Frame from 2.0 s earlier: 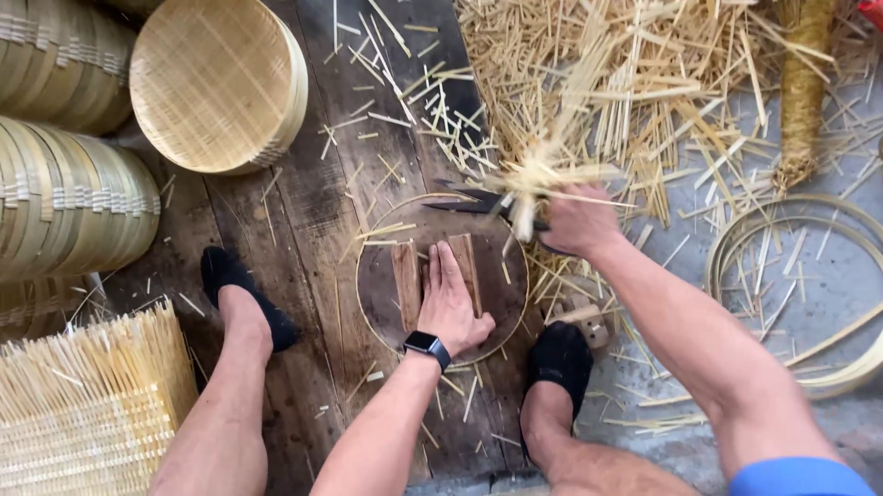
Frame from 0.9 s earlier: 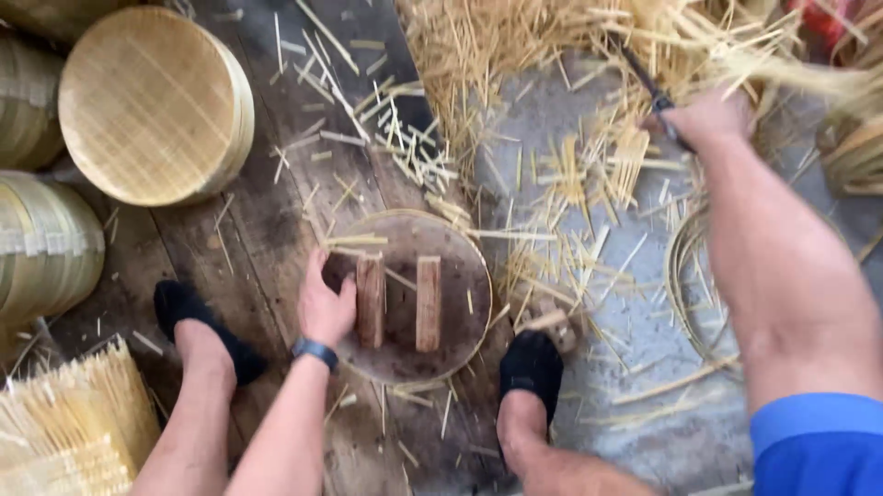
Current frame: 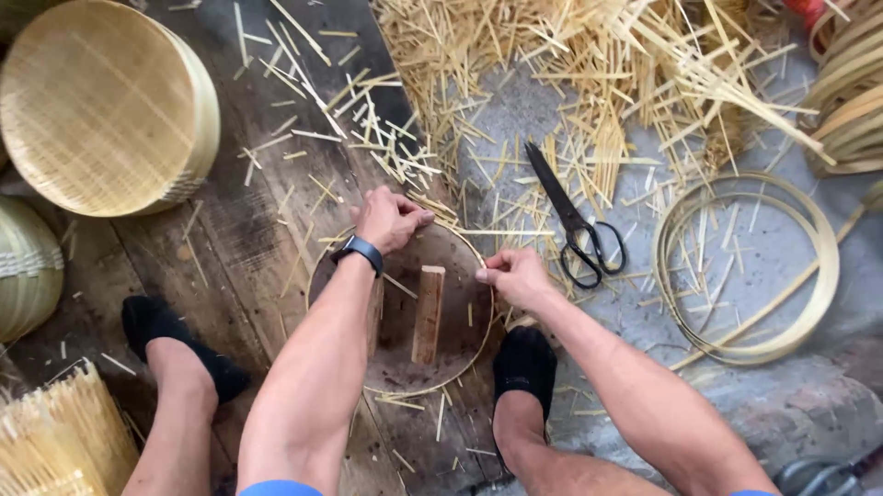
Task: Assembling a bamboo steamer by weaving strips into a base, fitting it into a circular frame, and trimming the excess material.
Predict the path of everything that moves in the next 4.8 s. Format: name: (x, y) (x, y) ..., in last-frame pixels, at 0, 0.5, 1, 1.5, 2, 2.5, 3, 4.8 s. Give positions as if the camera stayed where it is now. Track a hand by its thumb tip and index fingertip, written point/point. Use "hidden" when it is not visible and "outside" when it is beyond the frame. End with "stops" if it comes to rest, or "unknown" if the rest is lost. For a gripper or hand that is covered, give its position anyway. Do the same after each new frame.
round dark wooden mold with two cleats: (403, 306) (404, 300) (398, 301) (402, 284) (405, 280) (404, 258) (396, 255) hidden
round woven bamboo tray: (403, 306) (404, 300) (398, 301) (401, 284) (404, 281) (403, 259) (394, 257) (237, 232)
left hand: (432, 215)/(420, 213) (368, 216)/(363, 212) (319, 276)/(312, 279) (324, 316)/(332, 321) (333, 321)/(342, 320) (379, 323)/(390, 317) (394, 319)/(393, 306) (83, 219)/(116, 226)
right hand: (479, 273)/(486, 269) (479, 281)/(490, 269) (477, 287)/(484, 285) (480, 278)/(491, 274) (484, 276)/(483, 273) (478, 285)/(473, 288) (471, 282)/(471, 289) unknown

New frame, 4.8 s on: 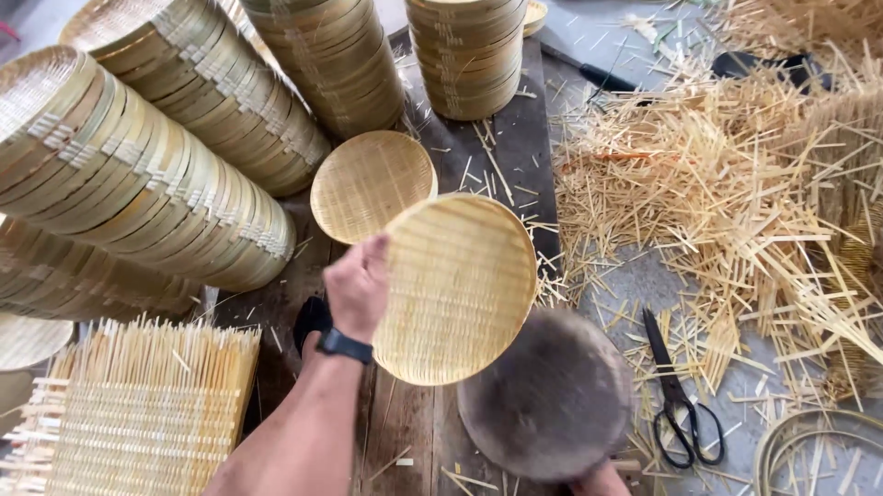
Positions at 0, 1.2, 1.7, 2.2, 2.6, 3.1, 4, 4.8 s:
round woven bamboo tray: (448, 289) (521, 333) (367, 175) (368, 185) (394, 181) stops
square woven bamboo mat: (141, 430) (141, 430) (141, 430) (141, 430) (141, 430) (100, 488) (347, 314) (511, 340)
left hand: (384, 245)/(384, 256) (513, 432)/(532, 402) (368, 243)/(382, 228) (372, 244)/(376, 225) (272, 357)/(257, 313) (222, 475)/(202, 440) (266, 454)/(305, 398) (469, 383)/(430, 340)

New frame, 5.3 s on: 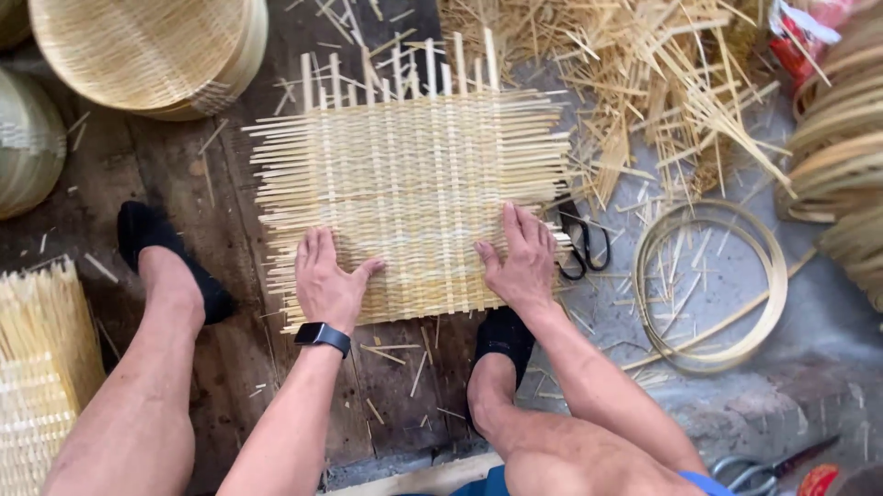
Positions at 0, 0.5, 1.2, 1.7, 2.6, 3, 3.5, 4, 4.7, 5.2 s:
thin bamboo hoop: (711, 285) (737, 292) (761, 298) (867, 278) outside (451, 472) (508, 379) (509, 380) (467, 235) (472, 301)
left hand: (382, 265)/(321, 227) (428, 309)/(432, 233) (432, 309)/(437, 229) (513, 267)/(501, 221) (310, 312)/(352, 379) (363, 252)/(389, 329) (398, 241)/(434, 278) (393, 223)/(397, 261) (290, 229)/(324, 266) (322, 203)/(324, 244)
right hand: (480, 246)/(509, 205) (645, 292)/(665, 287) (702, 335)/(704, 332) (757, 329)/(768, 318) (349, 373)/(392, 332) (407, 309)/(438, 302) (488, 233)/(549, 213) (532, 205)/(557, 209) (658, 181)/(618, 216) (636, 179)/(638, 230)

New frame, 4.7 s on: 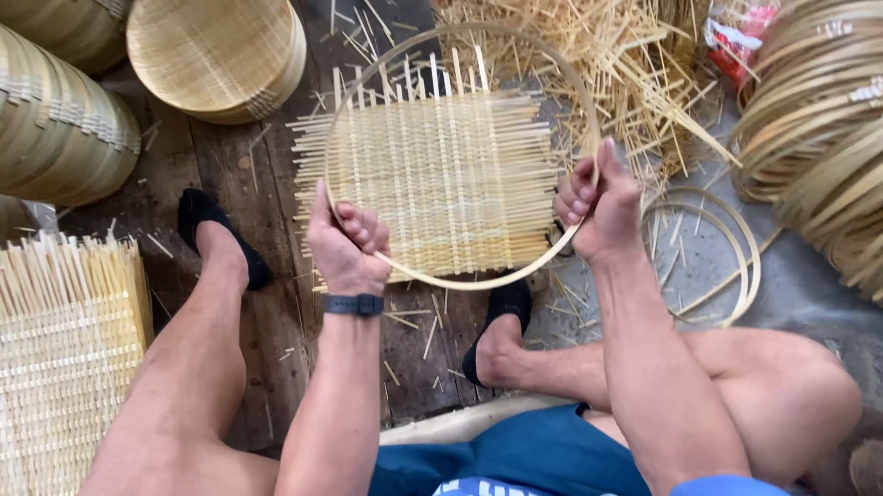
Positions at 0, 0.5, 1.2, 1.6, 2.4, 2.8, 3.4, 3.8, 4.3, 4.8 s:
square woven bamboo mat: (428, 179) (428, 179) (428, 179) (428, 179) (428, 179) (428, 179) (428, 179) (406, 176) stops
thin bamboo hoop: (464, 156) (470, 217) (431, 171) (421, 199) (416, 198) (416, 205) (414, 208) (407, 175) (413, 170) (411, 178)
left hand: (314, 192)/(343, 221) (340, 173)/(343, 206) (304, 185)/(326, 206) (326, 205)/(321, 197) (339, 218)/(332, 216) (340, 220)/(330, 214) (337, 228)/(330, 228) (384, 130)/(373, 113) (393, 110)/(388, 104) (400, 112)/(399, 116)
right hand: (615, 141)/(587, 173) (598, 141)/(605, 184) (565, 164)/(539, 165) (509, 190)/(514, 184) (494, 191)/(500, 183) (498, 193)/(503, 187) (497, 198)/(503, 190) (395, 283)/(390, 218) (383, 285)/(384, 227) (419, 132)/(416, 112)

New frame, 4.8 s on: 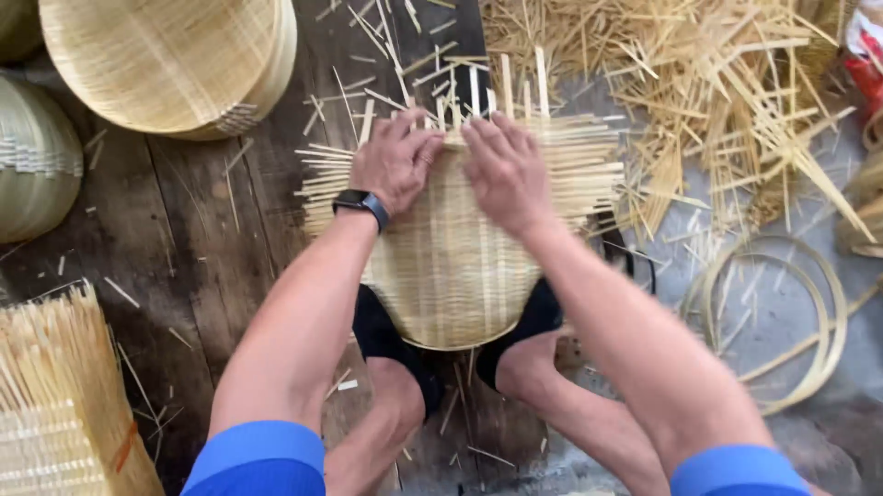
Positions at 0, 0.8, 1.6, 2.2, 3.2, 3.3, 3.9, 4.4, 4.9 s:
square woven bamboo mat: (453, 234) (465, 223) (443, 242) (455, 234) (444, 251) (446, 249) (446, 249) (470, 196) (459, 272)
thin bamboo hoop: (453, 244) (465, 225) (441, 245) (454, 235) (444, 252) (446, 251) (446, 251) (470, 201) (455, 268)
left hand: (440, 133)/(438, 131) (447, 114)/(430, 133) (470, 125)/(439, 140) (450, 97)/(440, 117) (344, 173)/(349, 191) (333, 183)/(337, 192) (317, 242)/(314, 244) (322, 224)/(348, 206) (346, 226)/(339, 214)
right hand: (464, 167)/(463, 141) (507, 143)/(502, 142) (510, 157)/(510, 164) (504, 112)/(496, 100) (488, 135)/(498, 118) (604, 182)/(607, 175) (544, 282)/(548, 265) (598, 213)/(589, 220) (590, 233)/(579, 221)

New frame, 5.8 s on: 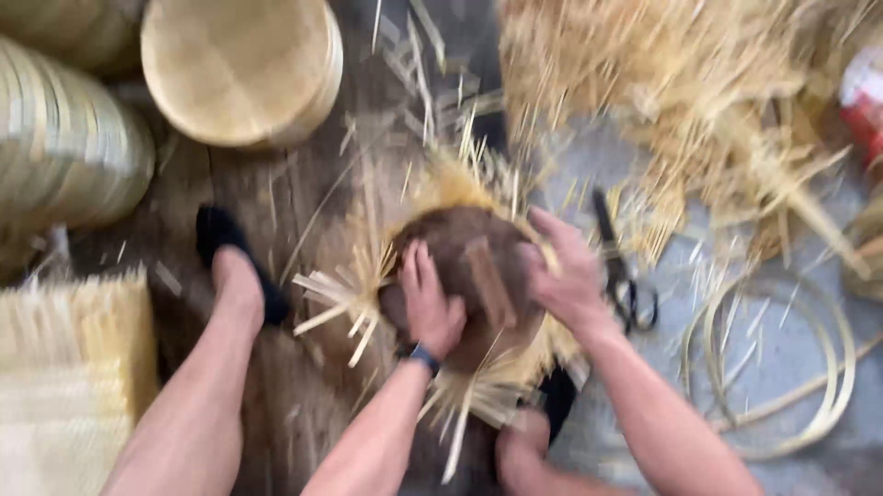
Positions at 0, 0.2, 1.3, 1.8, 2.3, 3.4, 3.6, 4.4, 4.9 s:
black scissors: (615, 265) (613, 265) (566, 263) (566, 240) (585, 227) (567, 220) (551, 218) (546, 216) (530, 210)
round dark wooden mold with two cleats: (462, 287) (458, 273) (461, 260) (459, 256) (464, 253) (464, 259) stops
square woven bamboo mat: (462, 289) (458, 276) (461, 263) (459, 259) (463, 256) (458, 259) stops
thin bamboo hoop: (462, 287) (458, 273) (461, 260) (459, 256) (464, 253) (462, 259) stops
left hand: (449, 287)/(421, 234) (474, 272)/(461, 224) (498, 283)/(488, 227) (492, 286)/(486, 226) (486, 295)/(501, 239) (469, 314)/(496, 284) (464, 326)/(488, 299) (516, 284)/(457, 231) (507, 297)/(463, 228)
right hand: (528, 243)/(540, 207) (610, 281)/(645, 258) (573, 294)/(601, 289) (588, 266)/(604, 257) (605, 247)/(616, 245) (577, 235)/(600, 224) (587, 231)/(601, 228) (577, 248)/(601, 228) (573, 232)/(594, 221)

